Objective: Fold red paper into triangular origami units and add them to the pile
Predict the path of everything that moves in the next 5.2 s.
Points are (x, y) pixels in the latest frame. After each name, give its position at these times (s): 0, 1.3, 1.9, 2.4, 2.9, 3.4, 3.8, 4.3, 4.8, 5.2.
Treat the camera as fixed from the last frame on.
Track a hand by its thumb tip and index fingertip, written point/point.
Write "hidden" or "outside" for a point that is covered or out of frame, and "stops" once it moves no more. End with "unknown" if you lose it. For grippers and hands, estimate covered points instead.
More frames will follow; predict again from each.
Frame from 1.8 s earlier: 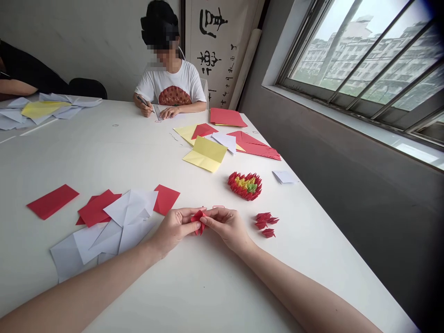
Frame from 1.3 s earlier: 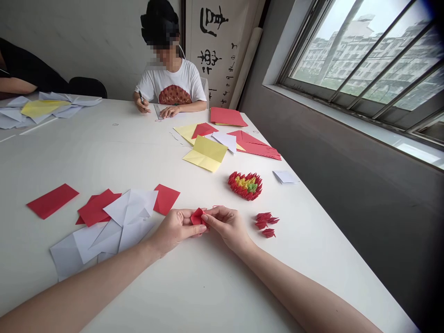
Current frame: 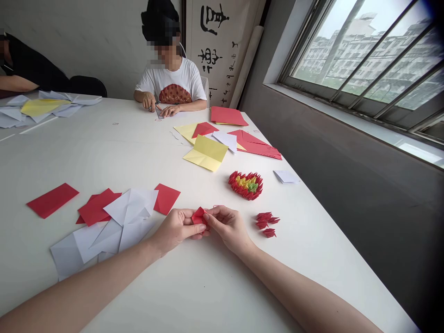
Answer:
small folded red origami paper: (198, 217) (199, 218) (199, 219) (201, 223) (201, 226) (201, 227) (201, 229) (201, 229) (206, 216) (209, 220)
left hand: (208, 226)/(211, 222) (208, 227)/(212, 219) (210, 233)/(212, 211) (199, 212)/(201, 221) (196, 215)/(199, 226) (204, 220)/(203, 225) (203, 218)/(202, 227) (204, 218)/(200, 225) (193, 205)/(200, 208) (203, 222)/(210, 227)
right hand: (206, 214)/(204, 218) (205, 215)/(208, 221) (205, 217)/(207, 222) (202, 217)/(201, 228) (201, 223)/(201, 232) (201, 224)/(202, 232) (200, 225)/(204, 235) (200, 225)/(203, 235) (204, 217)/(209, 221) (206, 214)/(202, 227)

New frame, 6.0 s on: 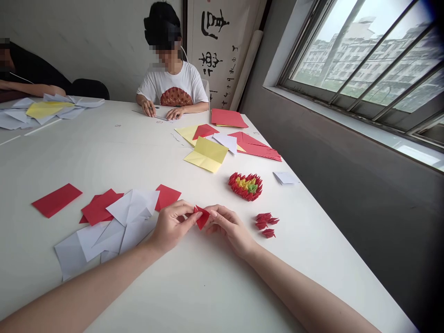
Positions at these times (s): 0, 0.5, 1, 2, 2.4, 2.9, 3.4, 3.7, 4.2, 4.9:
small folded red origami paper: (202, 217) (202, 223) (201, 226) (202, 229) (201, 230) (199, 224) (200, 220) (205, 215) (203, 217) (200, 218)
left hand: (201, 214)/(201, 221) (202, 219)/(203, 221) (201, 215)/(200, 224) (205, 214)/(206, 222) (205, 214)/(206, 218) (200, 207)/(202, 213) (203, 212)/(202, 216) (202, 211)/(203, 211) (203, 213)/(208, 213) (206, 217)/(207, 219)
right hand: (212, 211)/(205, 216) (208, 220)/(203, 225) (204, 225)/(200, 231) (199, 224)/(204, 238) (200, 222)/(202, 237) (201, 221)/(201, 233) (204, 217)/(203, 224) (207, 216)/(203, 210) (208, 216)/(203, 212) (208, 215)/(201, 213)

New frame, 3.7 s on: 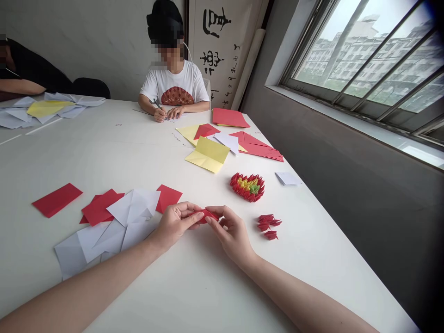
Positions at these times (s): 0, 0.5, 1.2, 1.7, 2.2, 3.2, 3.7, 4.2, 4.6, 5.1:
left hand: (204, 213)/(204, 213) (205, 214)/(209, 214) (207, 218)/(208, 220) (197, 210)/(207, 210) (207, 220)/(212, 218) (206, 219)/(211, 229) (206, 216)/(207, 226) (208, 230)/(221, 222) (205, 214)/(208, 222) (206, 216)/(210, 226)
right hand: (209, 217)/(205, 211) (209, 217)/(205, 213) (209, 217)/(202, 214) (211, 213)/(206, 211) (209, 216)/(205, 213) (212, 212)/(212, 228) (214, 212)/(212, 226) (219, 204)/(214, 217) (213, 214)/(209, 211) (206, 227)/(205, 225)

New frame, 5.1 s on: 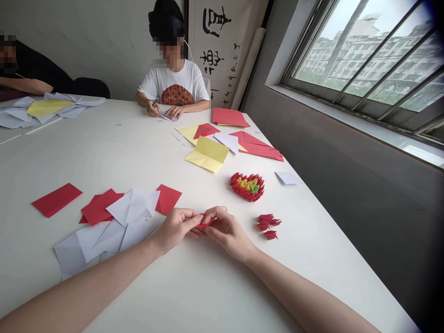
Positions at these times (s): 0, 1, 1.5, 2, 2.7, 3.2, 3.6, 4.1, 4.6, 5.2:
left hand: (205, 215)/(209, 226) (207, 218)/(209, 223) (207, 218)/(208, 228) (210, 225)/(207, 232) (206, 220)/(204, 230) (206, 219)/(207, 228) (204, 216)/(198, 236) (206, 217)/(206, 226) (203, 214)/(210, 224) (203, 215)/(208, 223)
right hand: (205, 226)/(204, 225) (211, 217)/(209, 222) (209, 216)/(210, 220) (208, 219)/(215, 220) (211, 217)/(212, 217) (212, 215)/(210, 228) (209, 215)/(211, 220) (211, 216)/(210, 213) (207, 227)/(204, 221) (206, 224)/(202, 224)

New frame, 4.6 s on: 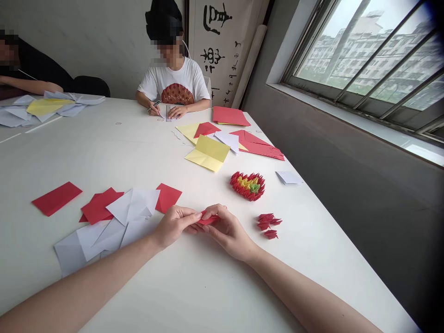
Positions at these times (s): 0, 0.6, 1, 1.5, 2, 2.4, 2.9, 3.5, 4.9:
left hand: (203, 213)/(211, 224) (204, 215)/(208, 222) (205, 220)/(203, 230) (204, 220)/(205, 229) (204, 218)/(205, 228) (204, 219)/(207, 228) (206, 222)/(208, 232) (208, 228)/(206, 229) (206, 210)/(205, 226)
right hand: (207, 226)/(204, 220) (206, 223)/(202, 224) (207, 222)/(206, 226) (208, 220)/(211, 217) (207, 220)/(207, 224) (206, 219)/(208, 224) (208, 218)/(214, 217) (209, 218)/(217, 216) (210, 222)/(205, 223)

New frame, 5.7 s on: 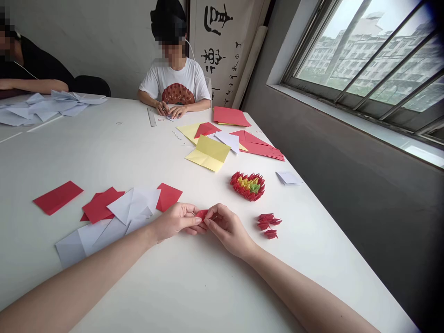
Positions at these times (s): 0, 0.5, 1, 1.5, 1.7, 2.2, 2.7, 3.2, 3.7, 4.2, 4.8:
small folded red origami paper: (202, 217) (202, 218) (203, 220) (205, 220) (206, 220) (207, 219) (205, 208) (210, 218) (209, 217) (200, 216) (202, 221)
left hand: (206, 219)/(208, 222) (206, 219)/(206, 227) (206, 221)/(205, 230) (207, 223)/(206, 231) (206, 217)/(207, 229) (209, 224)/(204, 232) (204, 210)/(207, 218) (209, 219)/(210, 223) (207, 222)/(210, 226) (206, 214)/(205, 221) (203, 214)/(201, 226)
right hand: (208, 219)/(207, 221) (208, 219)/(208, 222) (208, 219)/(209, 223) (208, 218)/(213, 216) (209, 217)/(214, 216) (206, 220)/(206, 219) (206, 218)/(207, 215) (200, 225)/(198, 235) (210, 223)/(218, 234) (214, 218)/(209, 204) (209, 224)/(200, 224)

